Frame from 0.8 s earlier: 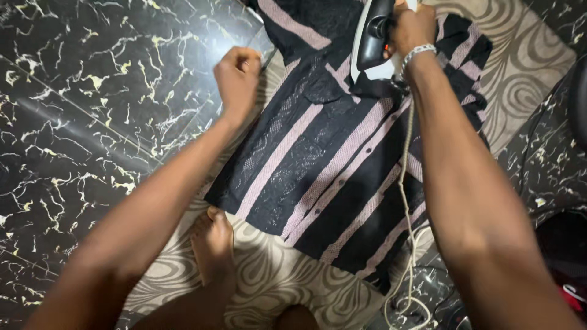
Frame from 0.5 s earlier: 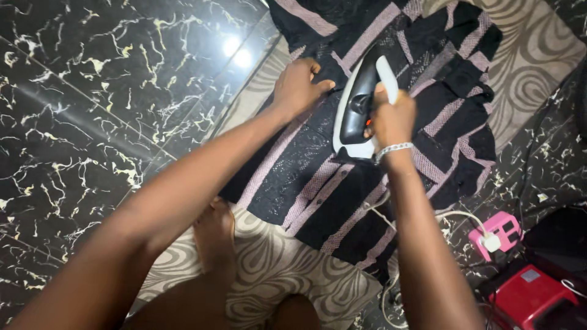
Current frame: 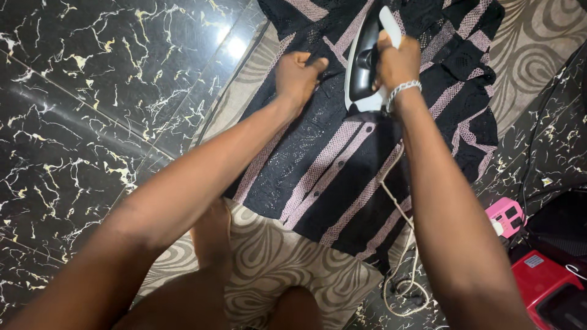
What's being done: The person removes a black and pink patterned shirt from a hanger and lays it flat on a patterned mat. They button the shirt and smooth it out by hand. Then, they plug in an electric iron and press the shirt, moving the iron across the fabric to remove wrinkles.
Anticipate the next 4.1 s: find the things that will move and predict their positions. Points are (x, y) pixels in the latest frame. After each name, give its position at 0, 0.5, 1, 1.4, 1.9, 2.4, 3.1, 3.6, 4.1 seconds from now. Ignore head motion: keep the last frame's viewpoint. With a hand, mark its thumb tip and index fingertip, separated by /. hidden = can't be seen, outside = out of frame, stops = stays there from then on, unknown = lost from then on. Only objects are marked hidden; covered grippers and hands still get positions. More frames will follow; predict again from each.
black and white electric iron: (372, 60) (374, 63) (315, 80) (328, 46) (350, 29) (355, 44) (369, 168) (345, 165) (358, 159)
left hand: (325, 61)/(312, 58) (319, 65)/(312, 71) (292, 35)/(309, 2) (285, 39)/outside (285, 45)/(300, 12) (285, 54)/(284, 17) (288, 50)/(293, 7) (292, 10)/outside (301, 2)/outside
right hand: (380, 35)/(378, 51) (394, 25)/(389, 43) (339, 38)/(328, 58) (345, 12)/(339, 29) outside/(367, 6) outside/(384, 17) (389, 161)/(371, 173) (364, 160)/(348, 173) (375, 149)/(362, 168)

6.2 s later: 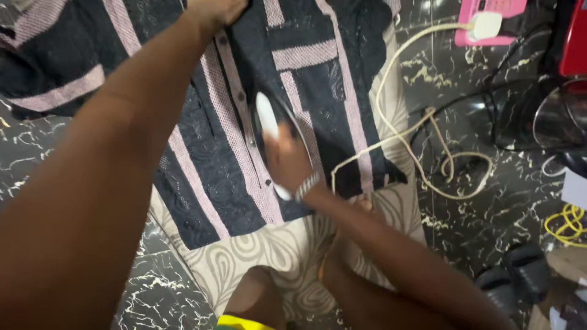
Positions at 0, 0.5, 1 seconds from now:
black and white electric iron: (280, 145) (318, 168) (281, 130)
right hand: (270, 134)/(279, 130) (322, 160)/(323, 166) (295, 116)/(302, 120)

